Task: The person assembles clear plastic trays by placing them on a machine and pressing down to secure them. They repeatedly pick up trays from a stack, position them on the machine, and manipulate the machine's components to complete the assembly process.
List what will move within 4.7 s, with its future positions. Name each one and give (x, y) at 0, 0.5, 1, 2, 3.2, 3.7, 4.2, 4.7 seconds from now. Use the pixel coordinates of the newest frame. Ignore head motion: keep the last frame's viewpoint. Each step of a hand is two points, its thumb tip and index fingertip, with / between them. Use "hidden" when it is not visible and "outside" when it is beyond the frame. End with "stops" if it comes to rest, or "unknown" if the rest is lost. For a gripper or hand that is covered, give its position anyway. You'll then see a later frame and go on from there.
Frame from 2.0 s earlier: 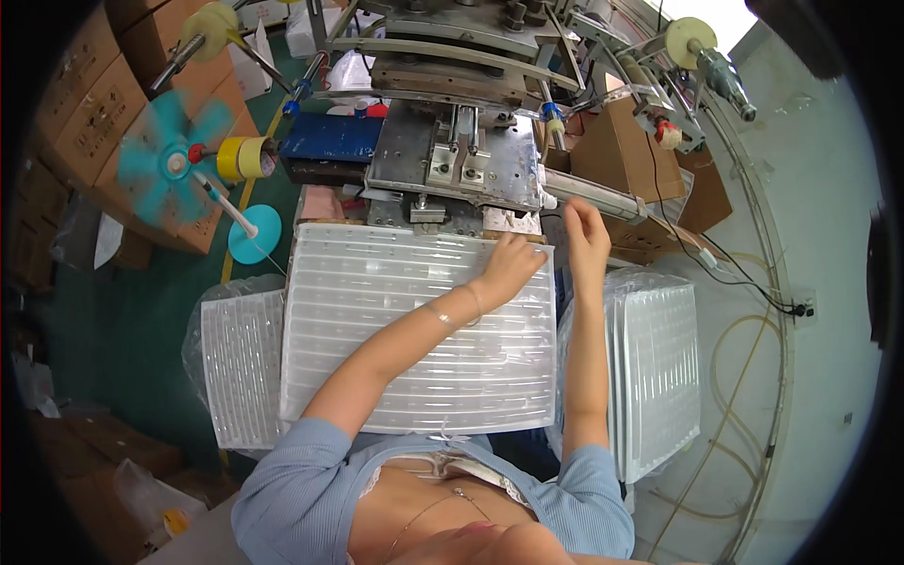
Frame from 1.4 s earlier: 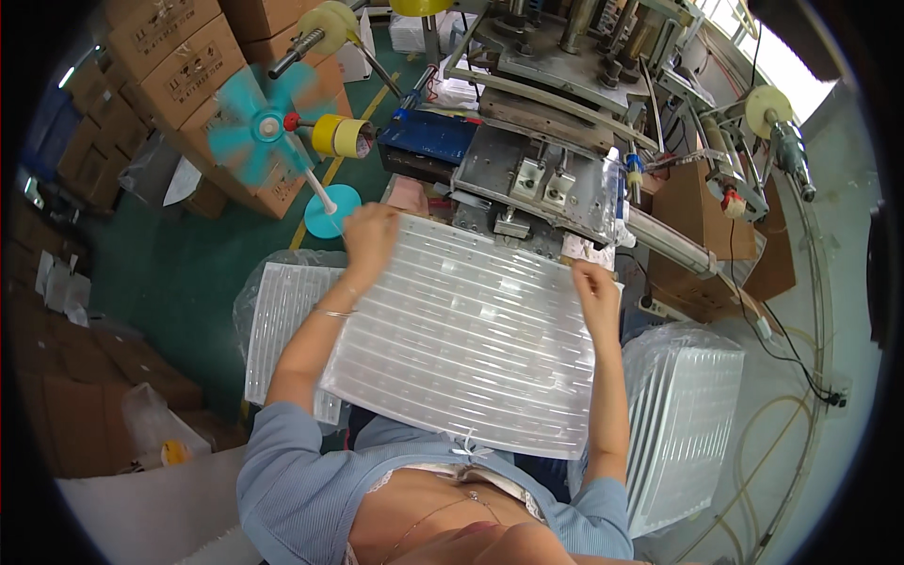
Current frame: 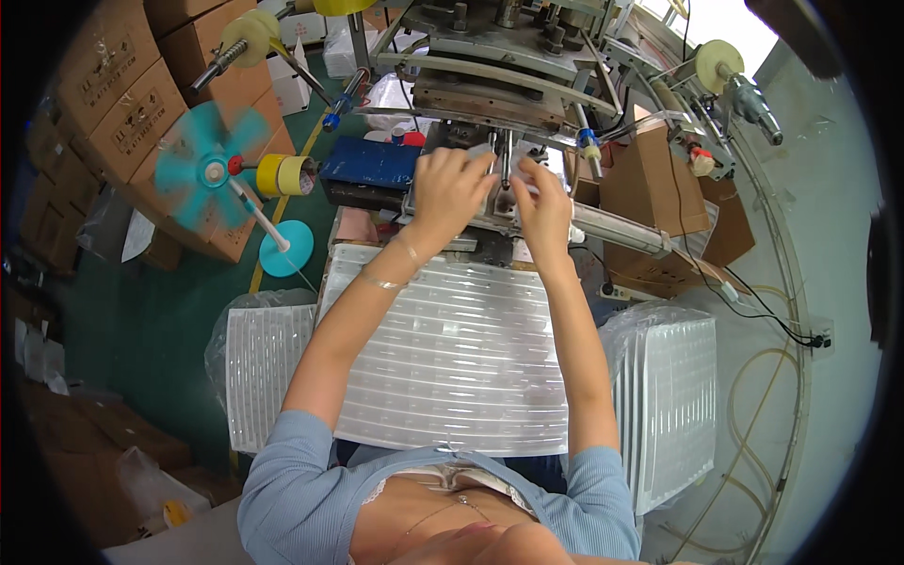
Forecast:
small clear plastic tube: (480, 155) (350, 224) (336, 239) hidden hidden hidden hidden hidden
small clear plastic tube: (520, 172) (500, 153) (493, 149) (478, 141) hidden hidden hidden hidden
small clear plastic tube: hidden hidden hidden (545, 205) hidden hidden (469, 146) (504, 356)
small clear plastic tube: hidden hidden hidden hidden hidden (555, 294) (548, 233) (510, 146)
left hand: (494, 182)/(491, 159) (331, 218)/(351, 216) (322, 217)/(337, 211) (487, 172)/(478, 155) (377, 283)/(380, 266) (372, 286)/(375, 268) (485, 177)/(476, 154) (497, 334)/(515, 341)
right hand: (516, 180)/(523, 164) (509, 227)/(514, 207) (497, 310)/(491, 305) (541, 214)/(544, 199) (504, 340)/(487, 329) (546, 298)/(548, 288) (541, 236)/(546, 224) (504, 161)/(507, 155)

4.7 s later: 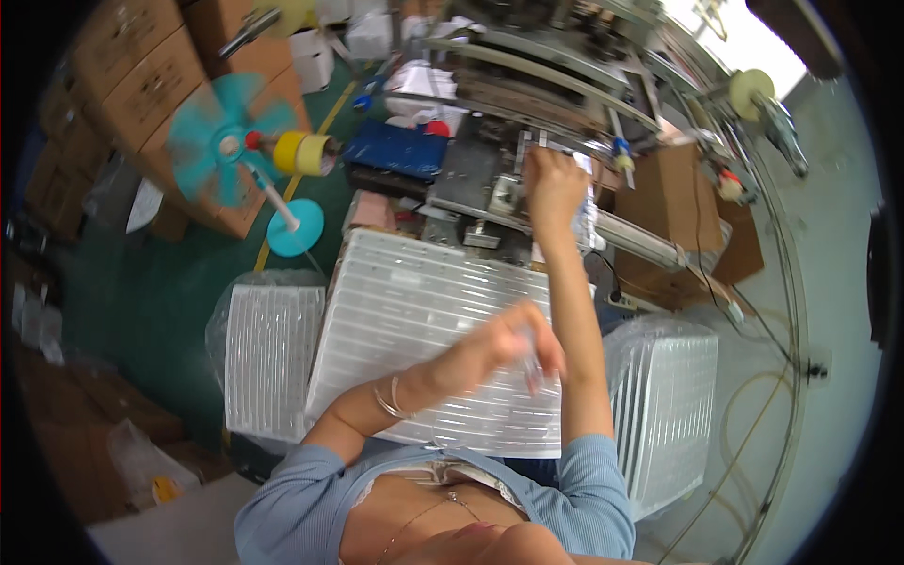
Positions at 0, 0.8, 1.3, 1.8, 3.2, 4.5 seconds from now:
small clear plastic tube: (538, 147) hidden hidden (503, 138) hidden hidden
small clear plastic tube: hidden hidden (513, 254) (565, 209) hidden (413, 184)
small clear plastic tube: hidden hidden hidden hidden (502, 271) (533, 149)
left hand: (526, 338)/(540, 346) (517, 509)/(535, 521) (418, 270)/(430, 247) (524, 173)/(510, 151) (431, 287)/(441, 277) (428, 188)/(421, 176)
right hand: (531, 161)/(534, 155) (441, 286)/(429, 279) (515, 259)/(517, 250) (556, 218)/(563, 201) (497, 282)/(501, 263) (528, 161)/(531, 152)

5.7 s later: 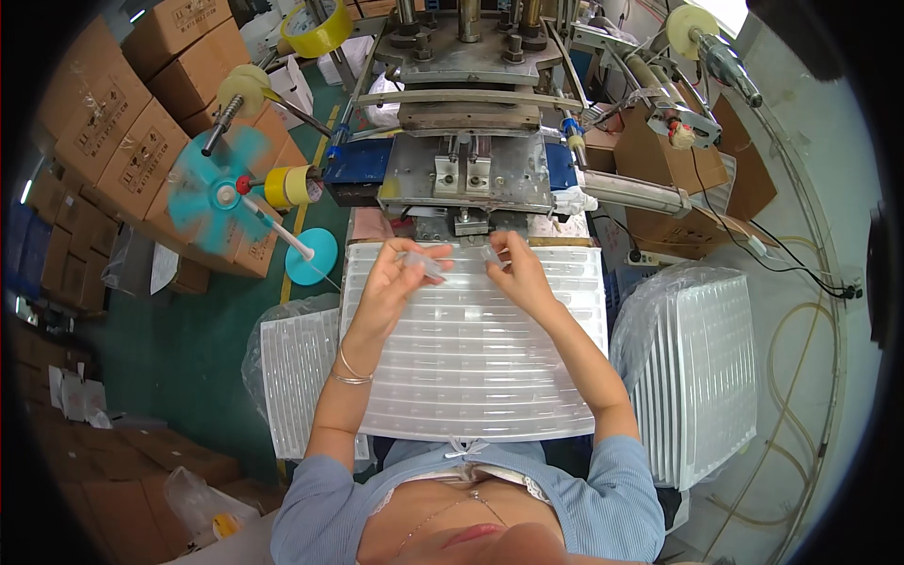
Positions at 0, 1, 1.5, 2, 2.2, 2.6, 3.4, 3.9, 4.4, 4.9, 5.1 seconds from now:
small clear plastic tube: (492, 256) (532, 150) (495, 132) hidden hidden hidden (430, 188) (439, 231) (436, 242) (448, 245) hidden
small clear plastic tube: hidden hidden hidden hidden (511, 267) (545, 248) (498, 126) (495, 139) stops
small clear plastic tube: hidden hidden hidden hidden hidden hidden hidden hidden (542, 259) (543, 229) (546, 228)
left hand: (414, 263)/(421, 247) (504, 152)/(497, 136) (456, 281)/(459, 270) (473, 284)/(480, 269) (477, 286)/(485, 269) (460, 270)/(462, 252) (441, 198)/(431, 182) (452, 236)/(445, 231) (438, 244)/(440, 240) (443, 247)/(451, 241) (469, 178)/(458, 166)
right hand: (488, 265)/(492, 244) (528, 162)/(532, 146) (512, 192)/(515, 170) (506, 286)/(498, 275) (511, 276)/(513, 259) (538, 251)/(537, 240) (490, 141)/(491, 131) (524, 271)/(511, 264) (533, 263)/(537, 248) (544, 242)/(546, 229) (549, 239)/(551, 226)

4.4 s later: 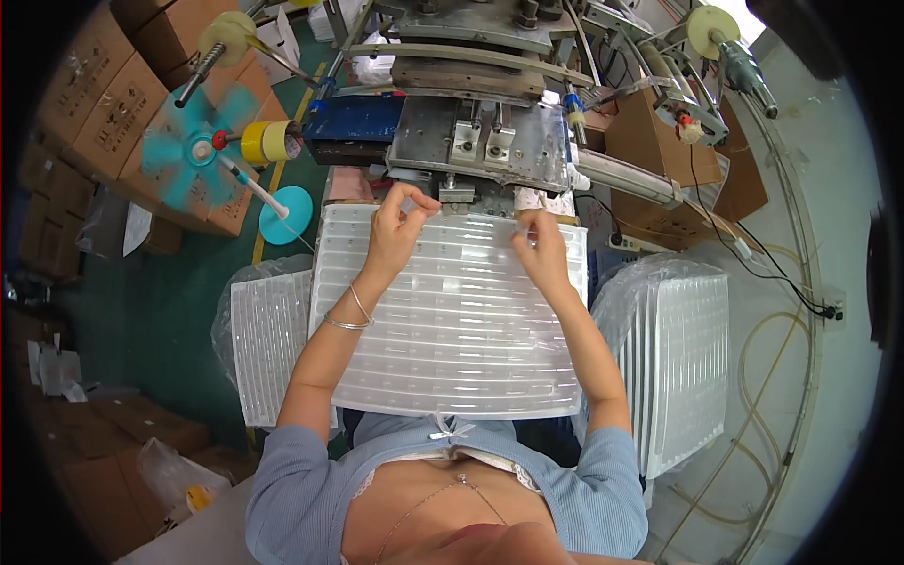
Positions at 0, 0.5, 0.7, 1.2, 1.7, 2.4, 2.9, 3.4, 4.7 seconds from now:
small clear plastic tube: (491, 106) (491, 106) (491, 106) (464, 142) hidden hidden hidden hidden hidden
small clear plastic tube: (527, 234) (531, 203) (534, 202) (494, 98) (490, 97) hidden hidden (465, 86) hidden
small clear plastic tube: hidden hidden hidden hidden hidden (532, 254) (526, 203) (535, 156) hidden
left hand: (420, 211)/(422, 206) (426, 213)/(434, 208) (460, 144)/(449, 130) (470, 155)/(463, 134) (488, 260)/(492, 250) (477, 244)/(483, 237) (426, 194)/(444, 179) (482, 129)/(471, 103) (494, 257)/(504, 251)
right hand: (517, 237)/(522, 223) (531, 217)/(534, 204) (536, 215)/(540, 201) (493, 116)/(493, 101) (519, 209)/(516, 200) (533, 259)/(527, 246) (523, 222)/(523, 211) (529, 163)/(532, 146) (547, 259)/(542, 252)

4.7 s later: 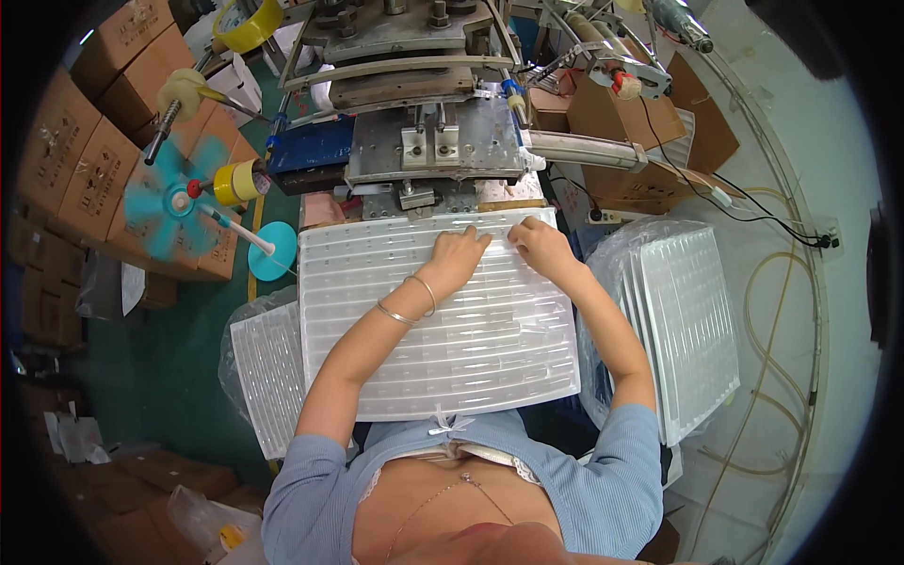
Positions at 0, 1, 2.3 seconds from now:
small clear plastic tube: (514, 243) (494, 139) hidden
left hand: (469, 253)/(478, 245) (441, 119)/(430, 102) (483, 252)/(487, 248)
right hand: (522, 245)/(515, 239) (487, 149)/(492, 134) (541, 244)/(536, 239)

